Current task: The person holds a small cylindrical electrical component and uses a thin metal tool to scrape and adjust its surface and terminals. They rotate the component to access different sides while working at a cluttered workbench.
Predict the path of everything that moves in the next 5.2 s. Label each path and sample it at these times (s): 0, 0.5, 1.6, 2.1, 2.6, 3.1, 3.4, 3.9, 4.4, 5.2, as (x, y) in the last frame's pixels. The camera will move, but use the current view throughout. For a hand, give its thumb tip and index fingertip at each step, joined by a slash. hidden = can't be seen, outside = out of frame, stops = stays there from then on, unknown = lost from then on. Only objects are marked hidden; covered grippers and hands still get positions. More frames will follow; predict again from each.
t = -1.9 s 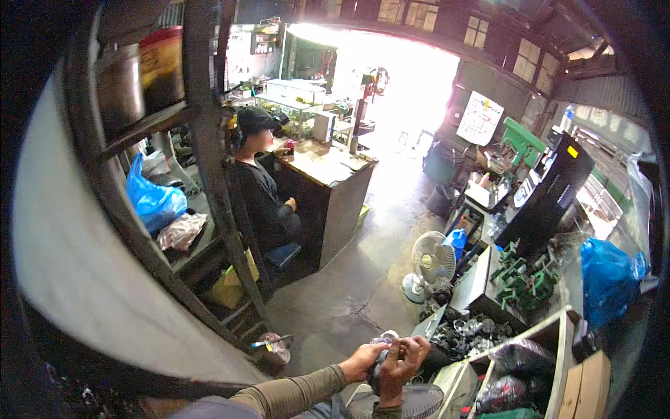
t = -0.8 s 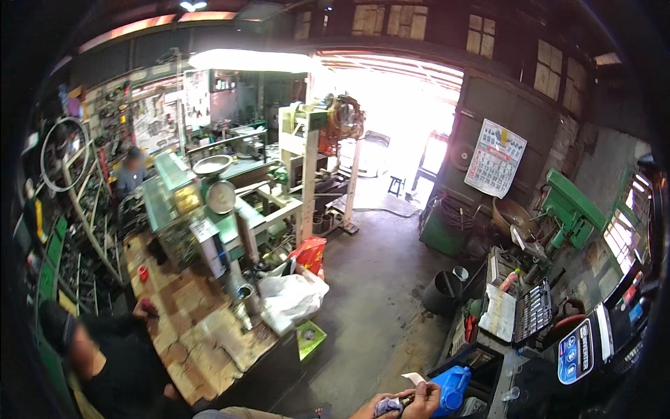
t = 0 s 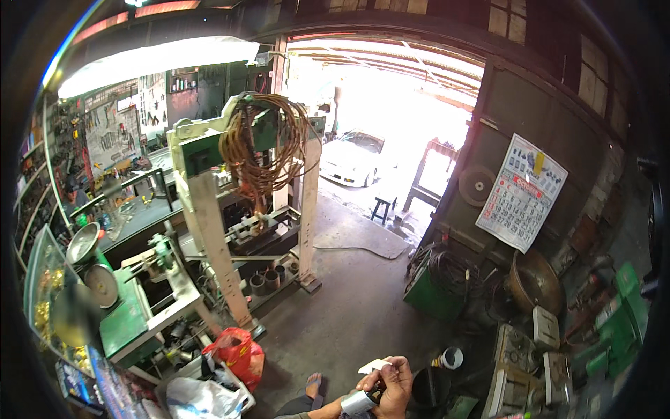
silver cylindrical solenoid: (359, 404) (411, 268) hidden (314, 133) (272, 131) (237, 134) (236, 140) (227, 146) (234, 154) (216, 161)
strip of masking tape: (374, 366) (421, 253) (359, 145) (305, 131) (264, 131) (231, 138) (232, 146) (229, 153) (237, 155) (213, 159)
plaid rag: hidden hidden hidden (318, 140) (272, 145) (250, 160) (245, 166) (231, 185) (235, 176) (232, 152)
left hand: (367, 390)/(381, 388) (412, 269)/(415, 269) (358, 156)/(359, 162) (309, 133)/(312, 137) (262, 147)/(264, 148) (244, 165)/(245, 167) (239, 169)/(241, 170) (225, 189)/(225, 193) (233, 178)/(234, 181) (236, 150)/(235, 155)
right hand: (388, 364)/(383, 363) (424, 254)/(426, 253) (360, 144)/(360, 145) (307, 129)/(305, 131) (264, 128)/(264, 131) (229, 135)/(228, 136) (230, 144)/(229, 145) (226, 152)/(226, 153) (233, 154)/(233, 156) (210, 157)/(210, 158)

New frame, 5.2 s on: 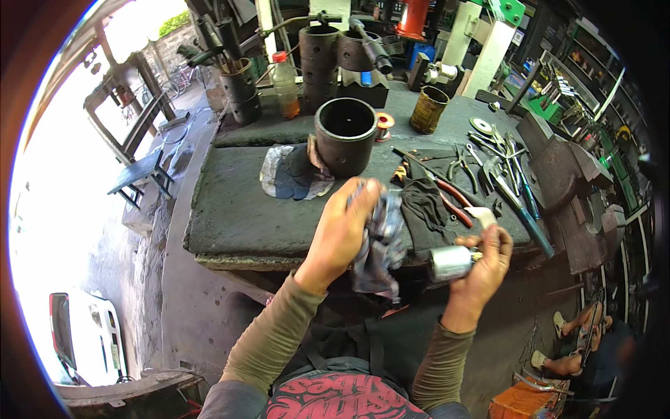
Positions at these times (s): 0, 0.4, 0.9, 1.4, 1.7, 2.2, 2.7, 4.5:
silver cylindrical solenoid: (451, 263) (444, 244) (394, 230) (395, 227) (396, 224) (395, 226) (395, 229) (396, 234)
strip of masking tape: (481, 215) (474, 197) (415, 187) (417, 229) (411, 236) (402, 241) stops
plaid rag: (380, 243) (413, 227) (388, 206) stops
left hand: (375, 188)/(385, 194) (400, 229)/(408, 208) (393, 252)/(389, 209) (391, 256)/(382, 202) (400, 254)/(385, 226) (385, 243)/(379, 239) (383, 246)/(376, 241) (383, 253)/(375, 243)
right hand: (497, 226)/(494, 228) (488, 207)/(487, 209) (424, 193)/(426, 196) (432, 227)/(434, 229) (424, 233)/(427, 237) (413, 239)/(421, 239) (412, 243)/(420, 243) (409, 243)/(422, 242)

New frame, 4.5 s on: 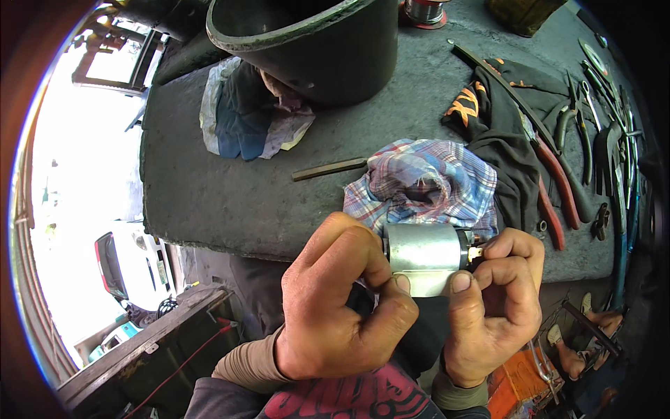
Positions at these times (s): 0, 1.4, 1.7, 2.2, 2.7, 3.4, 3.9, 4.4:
strip of masking tape: (428, 283) (426, 284) (427, 286) (426, 283) (427, 283) (425, 283) (425, 283) (442, 283)
right hand: (445, 274)/(470, 280) (441, 279)/(469, 284) (441, 281)/(469, 284) (444, 277)/(471, 281) (443, 276)/(472, 283) (444, 280)/(472, 282) (444, 277)/(485, 268) (424, 283)/(483, 242)

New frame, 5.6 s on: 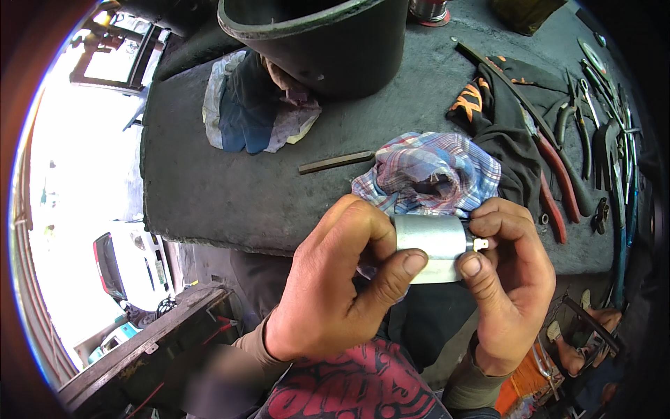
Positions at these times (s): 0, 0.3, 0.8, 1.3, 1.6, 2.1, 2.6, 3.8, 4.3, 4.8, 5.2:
silver cylindrical solenoid: (432, 246) (432, 240) (432, 242) (431, 231) (432, 227) (434, 225) (438, 218) (436, 222) (438, 222) (434, 224) (423, 225)
strip of masking tape: (437, 270) (431, 262) (430, 259) (428, 240) (428, 236) (434, 237) (425, 220) (430, 225) (437, 226) (435, 232) hidden
left hand: (418, 263)/(383, 254) (428, 266)/(379, 252) (413, 282)/(387, 240) (411, 263)/(388, 222) (415, 261)/(387, 218) (417, 246)/(387, 214) (410, 257)/(397, 203) (406, 252)/(414, 188) (405, 247)/(405, 185) (412, 253)/(418, 194) (414, 251)/(412, 195)
right hand: (452, 259)/(478, 226) (444, 260)/(475, 229) (436, 267)/(468, 219) (434, 262)/(466, 213) (436, 259)/(463, 208) (460, 239)/(471, 211) (427, 235)/(466, 192) (431, 233)/(471, 196) (436, 233)/(488, 204) (493, 235)/(515, 216) (591, 206)/(602, 212)

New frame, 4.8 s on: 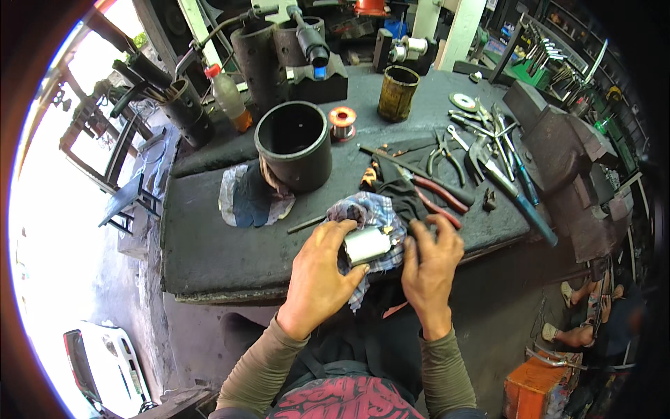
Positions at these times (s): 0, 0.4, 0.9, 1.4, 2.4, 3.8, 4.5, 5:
silver cylindrical solenoid: (367, 245) (361, 250) (355, 267) (349, 273) (359, 254) (351, 230) (353, 234) (352, 237)
strip of masking tape: (370, 249) hidden hidden hidden (361, 258) (353, 233) (355, 237) (354, 240)
thin metal blade: hidden hidden hidden hidden (431, 203) (421, 258) (427, 267) (435, 287)
left hand: (362, 268)/(353, 230) (363, 267)/(351, 234) (356, 283)/(344, 252) (354, 292)/(336, 262) (358, 270)/(346, 237) (354, 249)/(335, 218) (354, 259)/(338, 216) (381, 280)/(391, 277)
right hand: (408, 242)/(415, 225) (463, 194)/(474, 193) (570, 112)/(568, 110) (547, 125)/(551, 123) (437, 214)/(440, 205) (423, 268)/(427, 263) (433, 281)/(434, 275) (442, 303)/(446, 288)

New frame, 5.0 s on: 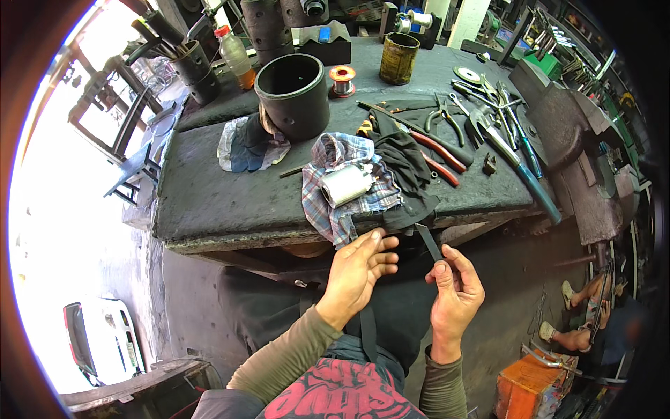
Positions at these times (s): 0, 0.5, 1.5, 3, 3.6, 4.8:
thin metal blade: (430, 245) (404, 224) (427, 262) (430, 255) (433, 250) (383, 242)
left hand: (374, 235)/(385, 235) (383, 227)/(392, 227) (410, 223)/(410, 243) (427, 228)/(429, 239) (430, 240)/(432, 247) (377, 236)/(384, 256)
right hand: (437, 263)/(442, 248) (410, 236)/(413, 227) (435, 279)/(437, 270) (430, 265)/(433, 257) (435, 252)/(437, 243) (454, 290)/(454, 278)

